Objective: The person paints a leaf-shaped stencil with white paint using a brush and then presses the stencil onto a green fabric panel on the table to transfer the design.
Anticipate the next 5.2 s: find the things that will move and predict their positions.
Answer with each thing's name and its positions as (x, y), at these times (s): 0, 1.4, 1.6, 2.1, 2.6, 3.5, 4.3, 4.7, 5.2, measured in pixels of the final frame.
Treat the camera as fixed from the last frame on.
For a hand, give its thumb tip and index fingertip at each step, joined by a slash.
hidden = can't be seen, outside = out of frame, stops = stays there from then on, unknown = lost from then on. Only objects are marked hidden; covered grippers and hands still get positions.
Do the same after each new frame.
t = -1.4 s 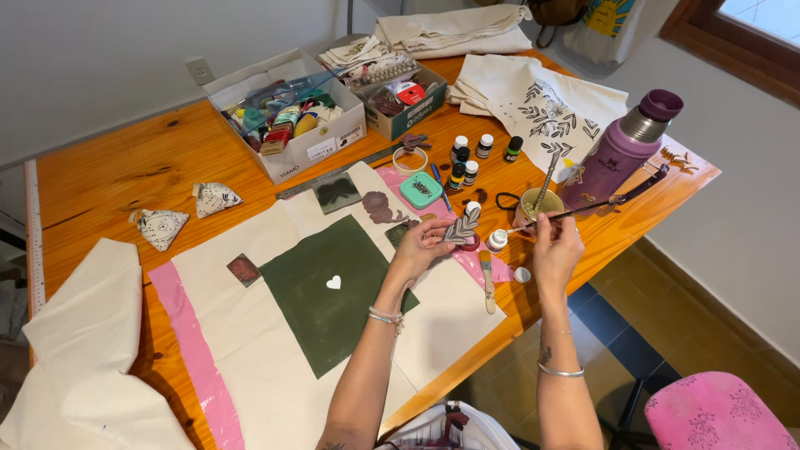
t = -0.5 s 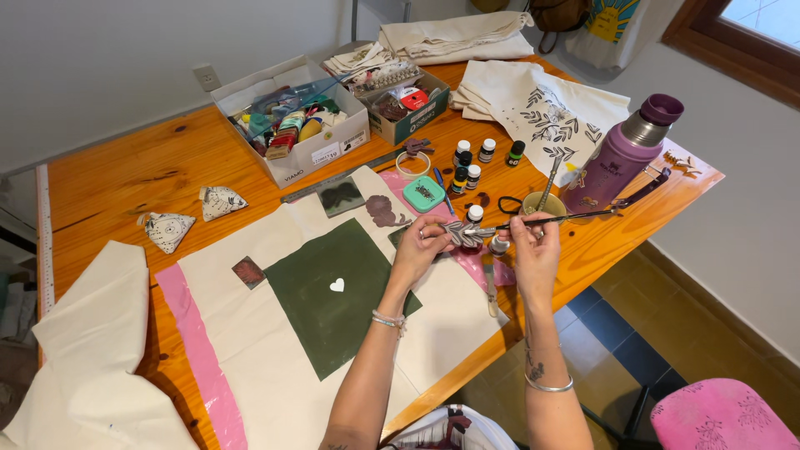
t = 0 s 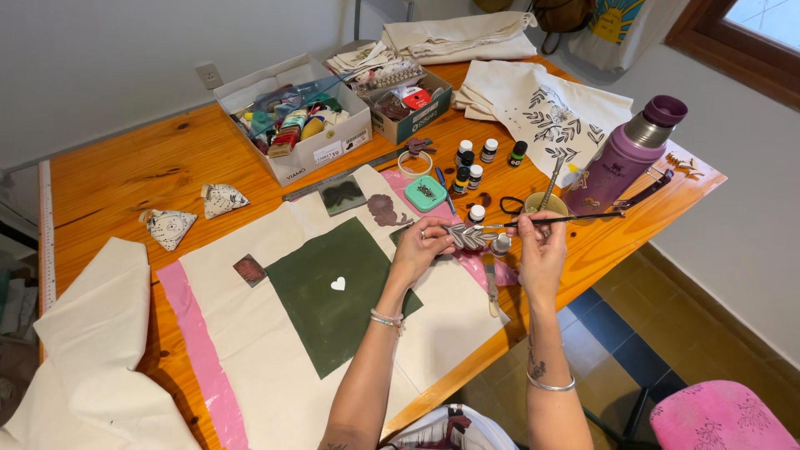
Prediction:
leaf-shaped stencil stamp: (470, 236) (467, 232) (469, 224) stops
thin black paintbrush: (554, 220) (559, 225) (545, 228) (553, 226) (561, 224) (545, 208) (557, 203) stops
right hand: (527, 217)/(534, 216) (534, 219)/(542, 219) (522, 223)/(529, 224) (535, 220)/(541, 219) (540, 217)/(547, 217) (512, 210)/(518, 210) (529, 200)/(534, 201) (516, 202)/(522, 201) (521, 202)/(526, 202)

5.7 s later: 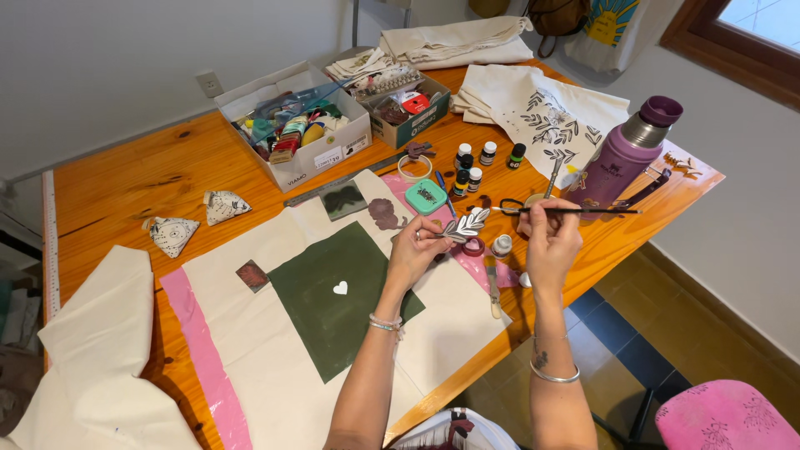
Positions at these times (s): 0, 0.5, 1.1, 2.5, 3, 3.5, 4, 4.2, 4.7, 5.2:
thin black paintbrush: (562, 210) (541, 235) (539, 231) (540, 236) (543, 232) (548, 227) (559, 223) (555, 222) (538, 228) (557, 226)
right hand: (537, 204)/(541, 206) (515, 218)/(518, 223) (513, 220)/(513, 224) (513, 228)/(513, 230) (520, 224)/(519, 226) (525, 219)/(523, 221) (540, 215)/(538, 215) (534, 215)/(533, 215) (511, 225)/(512, 226) (534, 222)/(532, 221)

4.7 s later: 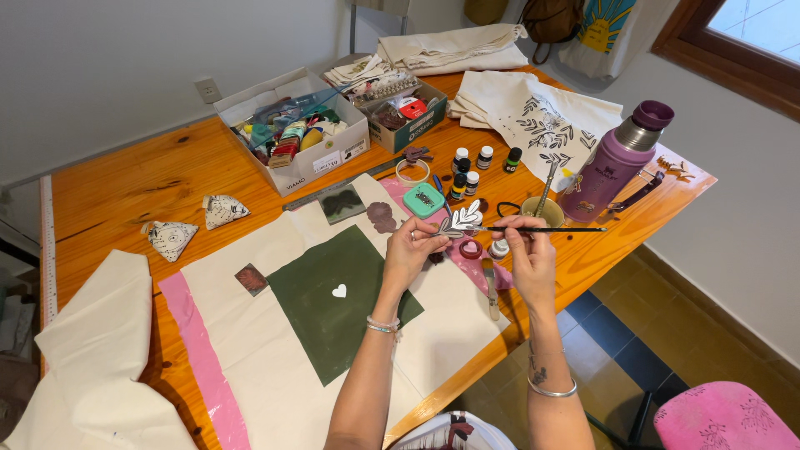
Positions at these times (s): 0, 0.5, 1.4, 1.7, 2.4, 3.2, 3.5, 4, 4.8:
leaf-shaped stencil stamp: (461, 220) (454, 218) (462, 240) (463, 240) (466, 237) (469, 237) (469, 234) (464, 224) (465, 225)
thin black paintbrush: (535, 229) (554, 227) (523, 231) (527, 230) (544, 219) (547, 217) (545, 219) (551, 222) (549, 215)
right hand: (509, 226)/(510, 227) (531, 223)/(530, 222) (494, 231)/(498, 228) (498, 230)/(502, 229) (518, 216)/(525, 214) (520, 214)/(529, 211) (513, 216)/(522, 213) (520, 217)/(528, 216) (516, 209)/(524, 207)

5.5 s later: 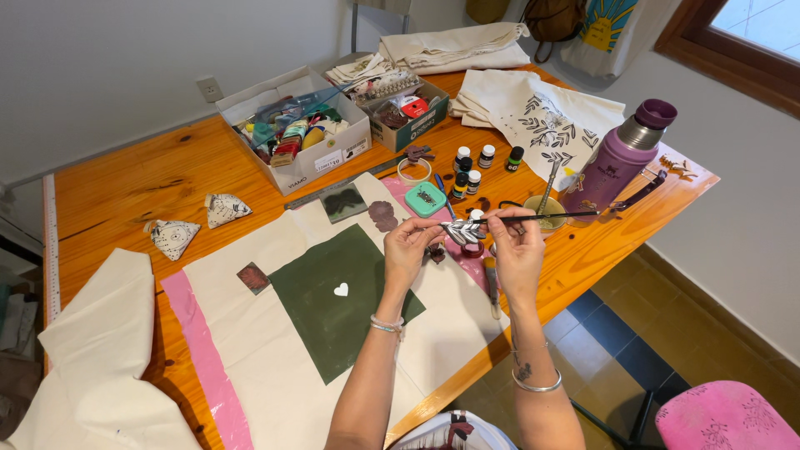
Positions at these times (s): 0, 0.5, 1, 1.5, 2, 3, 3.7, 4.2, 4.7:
leaf-shaped stencil stamp: (465, 231) (463, 231) (458, 224) (459, 223) (460, 223) (458, 222) (464, 216) stops
thin black paintbrush: (529, 217) (527, 219) (516, 227) (520, 232) (518, 230) (551, 228) (535, 224) (543, 227) (542, 225)
right hand: (494, 215)/(500, 213) (495, 217)/(498, 217) (488, 223)/(492, 222) (490, 228)/(492, 227) (488, 228)/(492, 227) (526, 234)/(532, 227) (512, 219)/(519, 218) (521, 220)/(529, 220) (518, 216)/(526, 217)

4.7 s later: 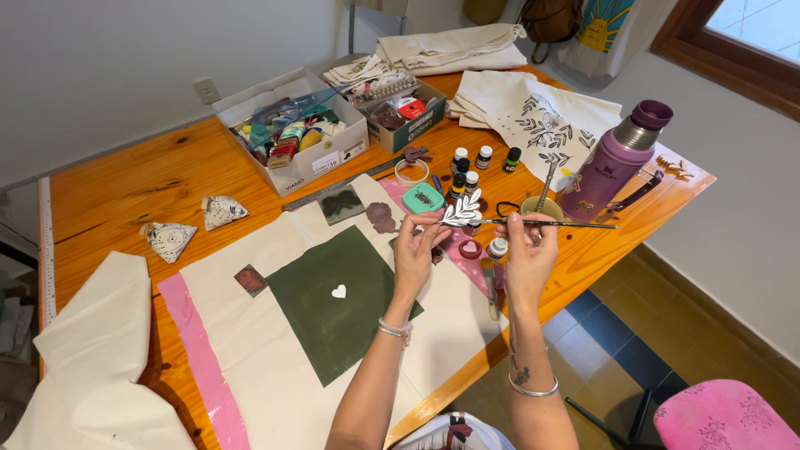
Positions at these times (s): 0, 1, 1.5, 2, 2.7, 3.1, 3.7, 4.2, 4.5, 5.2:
leaf-shaped stencil stamp: (461, 209) (465, 210) (467, 211) (469, 218) stops
thin black paintbrush: (539, 224) (533, 223) (536, 221) (543, 217) (551, 213) (563, 215) (584, 217) (561, 216) (552, 221) (573, 223)
right hand: (514, 215)/(522, 216) (505, 216)/(514, 217) (505, 216)/(514, 216) (506, 212)/(516, 211) (511, 211)/(519, 210) (532, 209)/(539, 208) (562, 206)/(567, 207) (523, 211)/(532, 210) (520, 214)/(528, 213) (541, 215)/(549, 214)

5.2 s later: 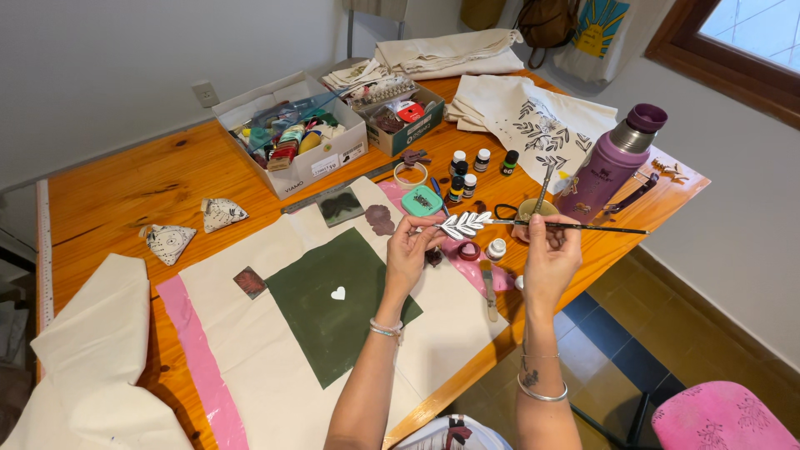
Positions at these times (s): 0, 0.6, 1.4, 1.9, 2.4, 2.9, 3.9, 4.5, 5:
leaf-shaped stencil stamp: (465, 225) (447, 218) (462, 234) (482, 249) (437, 248) (364, 281) (283, 326) (300, 325) (310, 355)
thin black paintbrush: (570, 226) (521, 281) (472, 304) stops
left hand: (433, 226)/(434, 221) (416, 222)/(416, 218) (434, 232)/(435, 227) (452, 243)/(454, 237) (409, 261)/(409, 257) (366, 312)/(367, 303) (246, 327)/(247, 320) (242, 326)/(241, 311) (290, 338)/(296, 333)
right hand: (539, 218)/(546, 217) (506, 262)/(505, 259) (487, 300)/(485, 294) (490, 301)/(487, 294) (427, 276)/(442, 240) (363, 315)/(371, 274) (293, 344)/(289, 325) (310, 344)/(306, 325) (324, 375)/(318, 356)

